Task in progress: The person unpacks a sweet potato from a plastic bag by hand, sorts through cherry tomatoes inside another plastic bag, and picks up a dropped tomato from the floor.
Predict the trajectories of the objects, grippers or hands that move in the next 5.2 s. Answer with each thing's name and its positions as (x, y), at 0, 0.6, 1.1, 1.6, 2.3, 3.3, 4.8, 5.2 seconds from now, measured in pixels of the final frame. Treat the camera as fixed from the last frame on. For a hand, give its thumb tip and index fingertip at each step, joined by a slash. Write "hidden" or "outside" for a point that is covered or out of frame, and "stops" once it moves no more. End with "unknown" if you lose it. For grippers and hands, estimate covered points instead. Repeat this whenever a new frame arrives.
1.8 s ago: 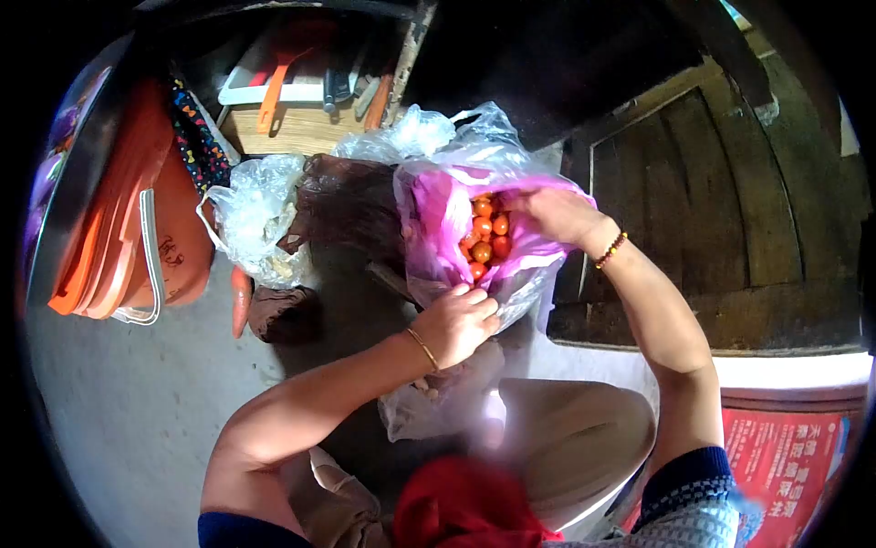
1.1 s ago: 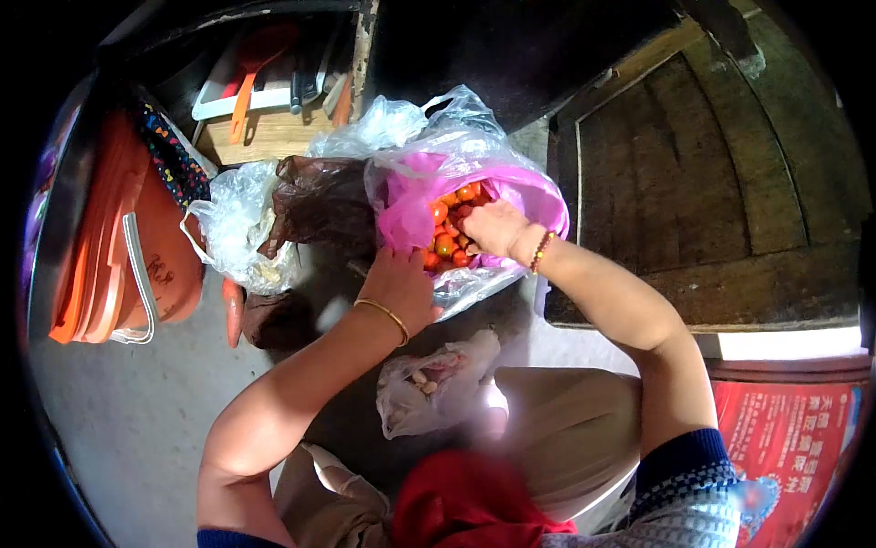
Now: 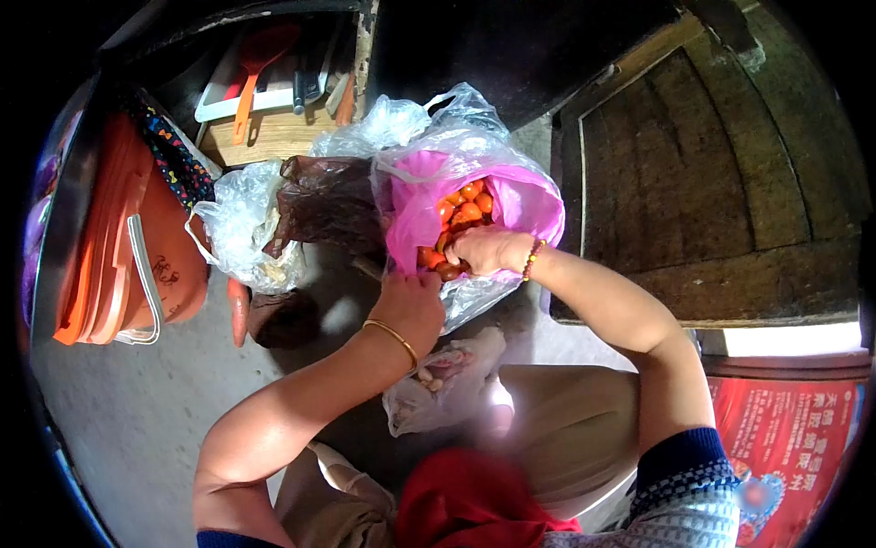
pink plastic bag of cherry tomatoes: (469, 219) (472, 212) (472, 208) (475, 210) (443, 218) (456, 228) (430, 203) (456, 227)
clear outer plastic bag: (465, 226) (473, 215) (466, 206) (467, 207) (444, 225) (458, 239) (435, 216) (455, 233)
left hand: (431, 310)/(423, 297) (440, 298)/(438, 289) (443, 286)/(440, 268) (440, 303)/(446, 278) (447, 331)/(449, 301) (476, 337)/(481, 328) (409, 273)/(405, 262) (433, 270)/(423, 244)
right hand: (473, 270)/(457, 262) (438, 285)/(433, 266) (438, 276)/(441, 270) unknown

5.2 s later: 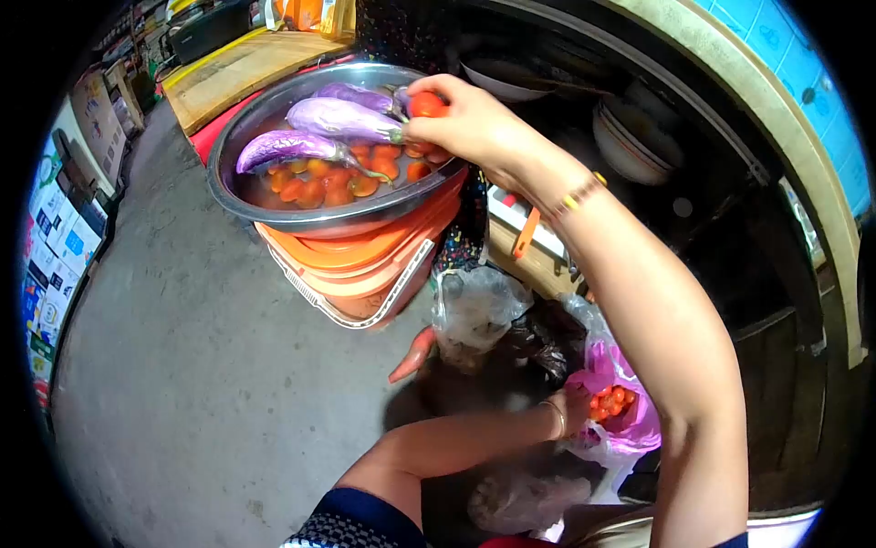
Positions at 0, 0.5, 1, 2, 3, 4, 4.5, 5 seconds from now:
handful of cherry tomatoes: hidden hidden hidden hidden hidden (578, 402) (587, 427) (581, 428)
left hand: (585, 421)/(587, 401) (582, 421)/(585, 399) (577, 437)/(588, 418) (576, 435)/(578, 429) (600, 397)/(610, 380) (562, 435)/(561, 436) stops
right hand: (409, 135)/(415, 105) (622, 399)/(618, 397) (597, 395)/(600, 388) (611, 407)/(613, 399) (628, 383)/(627, 370) (585, 421)/(587, 403) (592, 428)/(582, 419) (576, 422)/(572, 417)

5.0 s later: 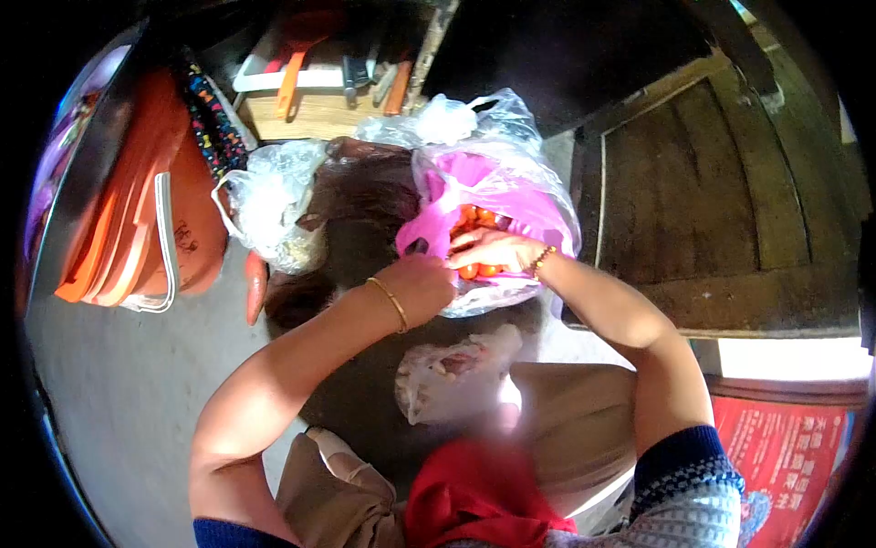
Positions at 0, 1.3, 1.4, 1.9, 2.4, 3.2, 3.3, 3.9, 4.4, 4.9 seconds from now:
pink plastic bag of cherry tomatoes: (485, 219) (494, 229) (490, 223) (488, 199) (498, 207) stops
clear outer plastic bag: (490, 227) (494, 229) (491, 227) (487, 227) (505, 225) stops
handful of cherry tomatoes: (476, 269) (94, 119) (94, 119) hidden hidden hidden hidden hidden hidden hidden
left hand: (440, 295)/(438, 293) (460, 300)/(458, 290) (455, 300)/(448, 286) (467, 166)/(460, 154) (455, 177)/(461, 163) (444, 183)/(447, 169) (442, 184)/(444, 170) (439, 179)/(440, 171) (444, 179)/(447, 171) (451, 183)/(453, 172)

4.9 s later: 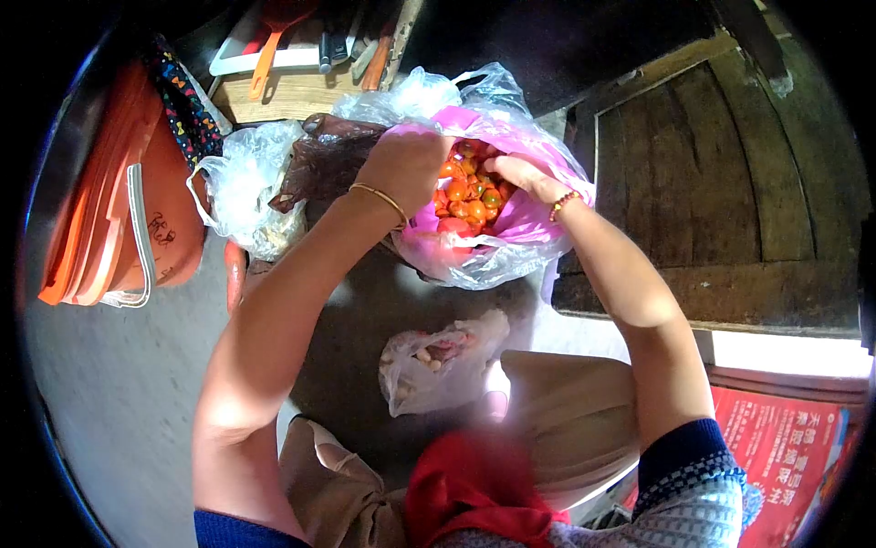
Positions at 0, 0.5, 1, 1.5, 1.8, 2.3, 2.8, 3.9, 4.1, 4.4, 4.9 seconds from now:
pink plastic bag of cherry tomatoes: (486, 185) (480, 182) (488, 186) (487, 188) (488, 188) (490, 189) (486, 191) (480, 185) (484, 185) (476, 181) (468, 183)
handful of cherry tomatoes: hidden hidden (513, 159) hidden hidden hidden (499, 171) (493, 173) (490, 172) (465, 168) (481, 186)
left hand: (431, 160)/(434, 149) (425, 157)/(428, 148) (440, 159)/(440, 157) (444, 160)/(445, 157) (449, 161)/(455, 151) (449, 163)/(459, 149) (454, 158)/(466, 147) (433, 140)/(448, 121) (432, 149)/(454, 120) (430, 146)/(441, 130) (414, 151)/(424, 132)
right hand: (478, 157)/(472, 153) (475, 161)/(474, 150) (497, 154)/(489, 154) (498, 166)/(490, 165) (487, 167)/(484, 163) (489, 193)/(491, 183) (498, 162)/(493, 154) (491, 187)/(492, 171) (472, 171)/(472, 161) (447, 169)/(449, 156) (464, 173)/(455, 174)

